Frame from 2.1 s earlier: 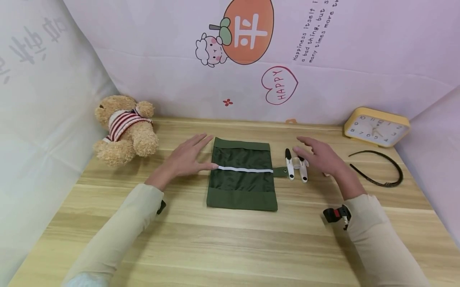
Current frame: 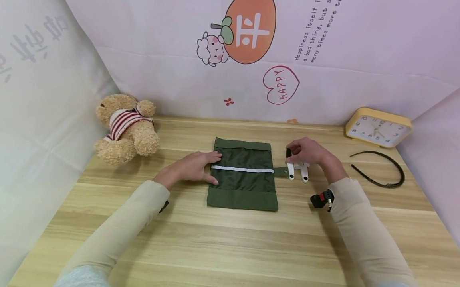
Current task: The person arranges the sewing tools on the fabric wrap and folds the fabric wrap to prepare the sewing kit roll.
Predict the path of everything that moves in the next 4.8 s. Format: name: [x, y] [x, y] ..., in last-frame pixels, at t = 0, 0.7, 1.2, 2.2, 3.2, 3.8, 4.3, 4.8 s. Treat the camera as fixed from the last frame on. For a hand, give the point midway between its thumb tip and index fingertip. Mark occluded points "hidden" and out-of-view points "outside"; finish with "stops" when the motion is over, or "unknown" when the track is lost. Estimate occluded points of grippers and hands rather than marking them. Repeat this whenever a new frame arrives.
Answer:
white thread snips with black cap: [290, 164] [289, 163] [290, 153] [277, 144] [257, 142] [246, 143] [239, 145] [230, 147]
right hand: [291, 153] [291, 151] [293, 140] [282, 129] [262, 127] [252, 128] [244, 131] [238, 134]

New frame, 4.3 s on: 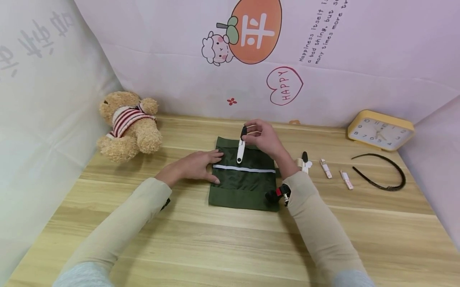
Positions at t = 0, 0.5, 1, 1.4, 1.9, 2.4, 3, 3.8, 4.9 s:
white thread snips with black cap: [242, 145] [233, 147] [229, 148] [227, 150] [224, 155] [222, 159] [220, 165] [220, 170] [220, 173]
right hand: [247, 131] [241, 134] [238, 136] [235, 139] [232, 142] [228, 146] [225, 152] [224, 157] [246, 147]

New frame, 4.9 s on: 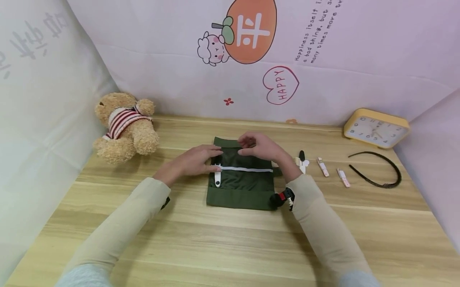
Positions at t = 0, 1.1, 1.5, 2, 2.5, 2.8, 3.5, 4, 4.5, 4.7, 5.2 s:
small beige thread spool: [297, 161] [297, 161] [297, 161] [295, 164] [295, 164] [294, 163] [279, 155] [269, 152] [254, 152] [250, 152] [241, 149]
left hand: [227, 161] [233, 167] stops
right hand: [243, 147] [281, 150] [292, 153] [296, 161] [296, 162] [295, 160] [282, 152] [271, 150] [257, 150] [253, 150] [243, 149]

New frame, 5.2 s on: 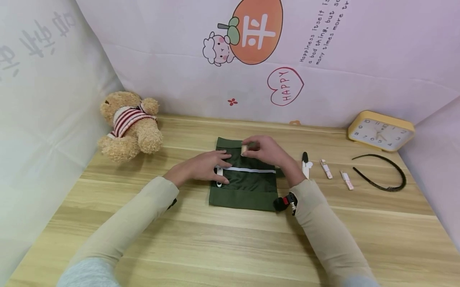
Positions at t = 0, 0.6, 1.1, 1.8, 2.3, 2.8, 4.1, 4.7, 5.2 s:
small beige thread spool: [244, 150] [237, 158] [235, 160] [233, 161] [232, 161] [231, 163] [231, 168] stops
right hand: [247, 149] [239, 157] [237, 158] [238, 159] [238, 160] [237, 162] [237, 163] [248, 154] [278, 153]

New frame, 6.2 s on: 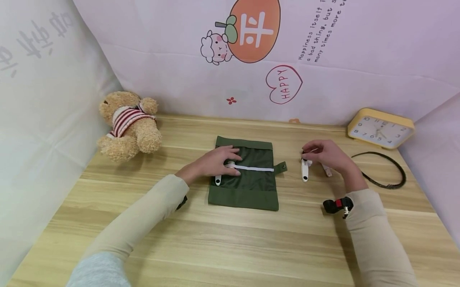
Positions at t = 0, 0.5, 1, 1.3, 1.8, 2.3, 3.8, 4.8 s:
white thread snips with black cap: [305, 166] [304, 166] [303, 165] [302, 163] [302, 156] [301, 151] [268, 141] [246, 149]
right hand: [306, 152] [308, 154] [308, 155] [308, 152] [309, 143] [306, 138] [274, 128] [252, 136]

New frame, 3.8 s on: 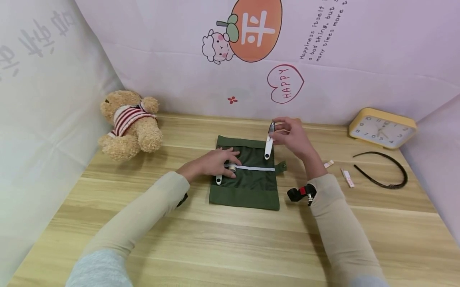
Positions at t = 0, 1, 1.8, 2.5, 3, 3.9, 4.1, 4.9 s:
white thread snips with black cap: [270, 141] [247, 148] [247, 153] [246, 158] [246, 159] [244, 165] [244, 166] [244, 170]
right hand: [275, 127] [253, 135] [253, 140] [251, 146] [250, 147] [248, 152] [248, 154] [248, 158]

